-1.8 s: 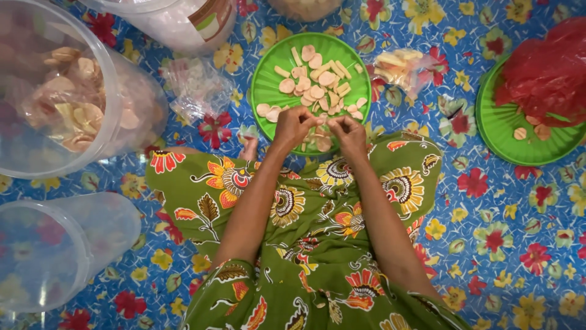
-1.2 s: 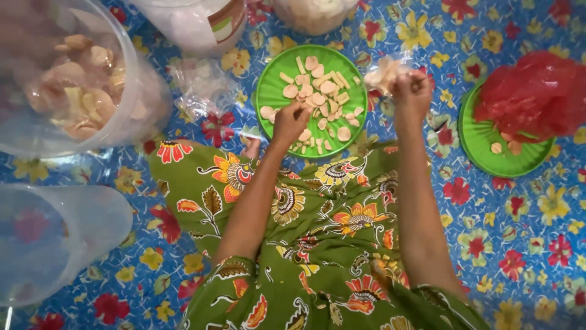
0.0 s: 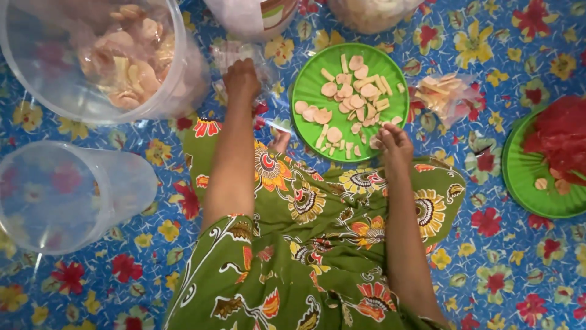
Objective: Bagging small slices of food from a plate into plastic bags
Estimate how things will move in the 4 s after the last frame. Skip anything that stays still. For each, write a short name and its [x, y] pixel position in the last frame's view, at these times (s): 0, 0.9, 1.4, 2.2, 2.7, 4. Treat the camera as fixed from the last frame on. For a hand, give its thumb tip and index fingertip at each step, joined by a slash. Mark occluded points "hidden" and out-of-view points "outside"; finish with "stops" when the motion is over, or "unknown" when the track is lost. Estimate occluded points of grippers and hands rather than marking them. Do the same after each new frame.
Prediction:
small clear plastic bag: hidden [246, 60] [256, 50] [353, 114] [354, 117] [359, 123]
left hand: [250, 77]/[250, 66] [267, 85]/[261, 67] [251, 50]/[251, 47] [331, 97]/[329, 100] [330, 96]/[330, 98] [320, 86]/[319, 84]
right hand: [383, 132]/[383, 129] [383, 132]/[387, 126] [382, 132]/[383, 129] [369, 141]/[366, 131] [368, 135]/[371, 131] [387, 133]/[383, 135]

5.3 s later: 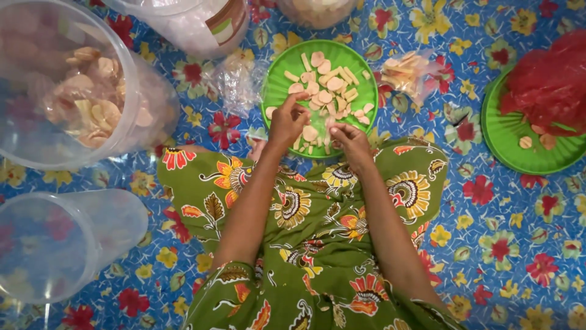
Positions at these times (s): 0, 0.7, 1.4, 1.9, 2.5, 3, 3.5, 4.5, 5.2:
small clear plastic bag: [319, 124] [324, 136] [326, 136] [320, 133] [329, 127] [250, 78] [255, 71] [278, 77] [317, 105]
heap of pink and yellow food slices: [326, 92] [326, 92] [326, 92] [326, 92] [326, 92] [325, 93] [317, 97] [329, 112] [329, 112]
pale yellow food sticks: hidden hidden hidden hidden hidden hidden hidden [354, 78] [342, 113]
left hand: [307, 116]/[308, 93] [330, 126]/[327, 121] [324, 134]/[318, 133] [314, 131]/[321, 121] [330, 136]/[329, 120] [255, 82]/[248, 77] [264, 80]/[256, 74] [281, 84]/[275, 77] [311, 105]/[308, 96]
right hand: [331, 129]/[331, 124] [326, 133]/[327, 131] [332, 134]/[331, 133] [332, 143]/[327, 138] [334, 137]/[329, 129] [282, 124]/[271, 115] [311, 112]/[312, 100] [356, 87]/[355, 72] [344, 124]/[346, 114]

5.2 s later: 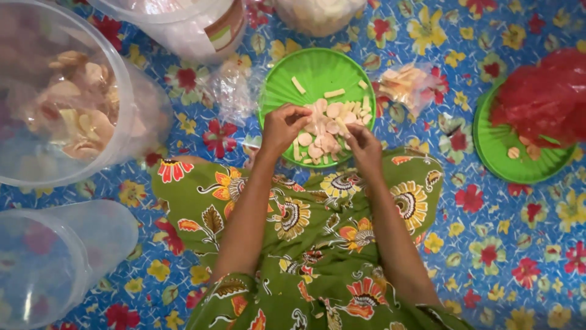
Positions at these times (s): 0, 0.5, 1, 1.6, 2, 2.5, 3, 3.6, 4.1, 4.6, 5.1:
small clear plastic bag: [319, 119] [323, 133] [327, 137] [326, 138] [329, 137] [325, 125] [323, 130] [325, 137] [326, 136] [323, 129] [324, 136]
pale yellow food sticks: [343, 127] [336, 137] [335, 137] [320, 135] hidden hidden hidden hidden hidden hidden hidden
pale yellow food sticks: hidden hidden hidden hidden hidden [345, 106] [336, 129] [332, 137] [330, 140] [315, 123] hidden
left hand: [313, 120]/[310, 111] [318, 135]/[320, 128] [323, 139]/[324, 129] [326, 144]/[329, 130] [328, 137]/[329, 126] [321, 129]/[321, 120] [319, 128]/[320, 114] [319, 135]/[323, 122] [321, 133]/[324, 117] [319, 130]/[322, 102] [324, 135]/[328, 129]
right hand: [345, 138]/[347, 128] [341, 146]/[340, 136] [342, 144]/[340, 134] [330, 146]/[335, 132] [333, 138]/[342, 122] [335, 120]/[351, 103] [337, 138]/[340, 128] [337, 146]/[337, 136] [333, 146]/[331, 136] [332, 141]/[334, 131] [333, 140]/[334, 130]

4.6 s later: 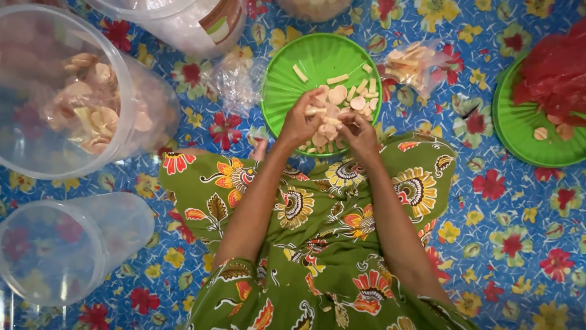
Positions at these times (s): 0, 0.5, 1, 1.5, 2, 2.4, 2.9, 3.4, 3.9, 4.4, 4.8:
small clear plastic bag: [327, 116] [328, 123] [331, 127] [329, 125] [330, 122] [332, 122] [328, 124] [330, 131] [326, 130] [403, 57] [434, 44]
left hand: [322, 118]/[324, 88] [328, 122]/[332, 116] [332, 122]/[333, 114] [331, 133]/[329, 107] [328, 123]/[327, 110] [328, 124]/[326, 118] [324, 117]/[324, 112] [333, 127]/[331, 121] [327, 118]/[325, 122] [295, 91]/[296, 84] [228, 77]/[230, 69]
right hand: [337, 129]/[338, 118] [337, 127]/[338, 117] [333, 140]/[339, 126] [339, 129]/[342, 126] [342, 120]/[346, 117] [343, 117]/[345, 116] [327, 134]/[337, 122] [331, 135]/[331, 132] [331, 134]/[331, 136] [402, 73]/[412, 65] [441, 65]/[448, 59]

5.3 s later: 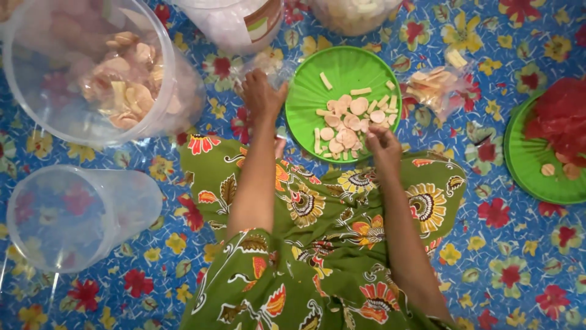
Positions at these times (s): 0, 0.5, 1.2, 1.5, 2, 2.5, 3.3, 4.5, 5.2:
small clear plastic bag: hidden hidden [261, 74] [282, 83] [336, 138] [336, 142] [339, 134] [345, 143] [350, 136]
left hand: [287, 85]/[263, 76] [278, 89]/[268, 88] [254, 79]/[254, 81] [272, 75]/[272, 67] [329, 120]/[333, 114] [330, 119]/[334, 114] [323, 120]/[326, 109] [345, 145]/[337, 144] [343, 149]/[345, 125]
right hand: [369, 134]/[371, 128] [368, 135]/[369, 129] [369, 136]/[370, 130] [366, 135]/[368, 128] [349, 146]/[347, 136] [345, 150]/[344, 144] [350, 142]/[353, 136] [354, 145]/[343, 143] [355, 150]/[349, 141]

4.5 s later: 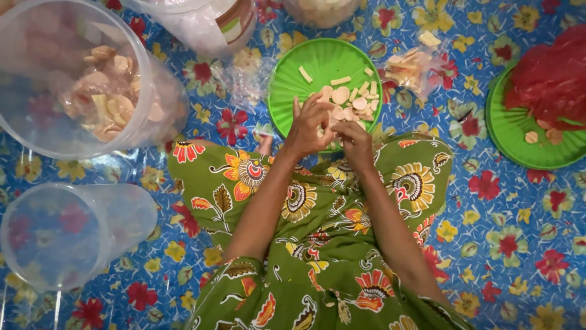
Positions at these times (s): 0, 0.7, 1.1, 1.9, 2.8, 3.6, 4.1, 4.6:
small clear plastic bag: [331, 128] [335, 120] [331, 119] [319, 106] [303, 97] [331, 138] [343, 142] [328, 136]
pale yellow food sticks: hidden hidden hidden [302, 138] [307, 134] [347, 143] [346, 148] [327, 142]
left hand: [331, 130]/[323, 130] [330, 134]/[329, 110] [323, 123]/[322, 115] [310, 110]/[307, 103] [297, 104]/[295, 99] [324, 137]/[324, 132] [339, 146]/[345, 129] [323, 149]/[322, 127]
right hand: [340, 130]/[330, 129] [342, 134]/[335, 125] [339, 127]/[337, 119] [345, 118]/[347, 113] [313, 137]/[314, 131] [350, 144]/[350, 137] [353, 150]/[356, 141] [343, 136]/[343, 134]

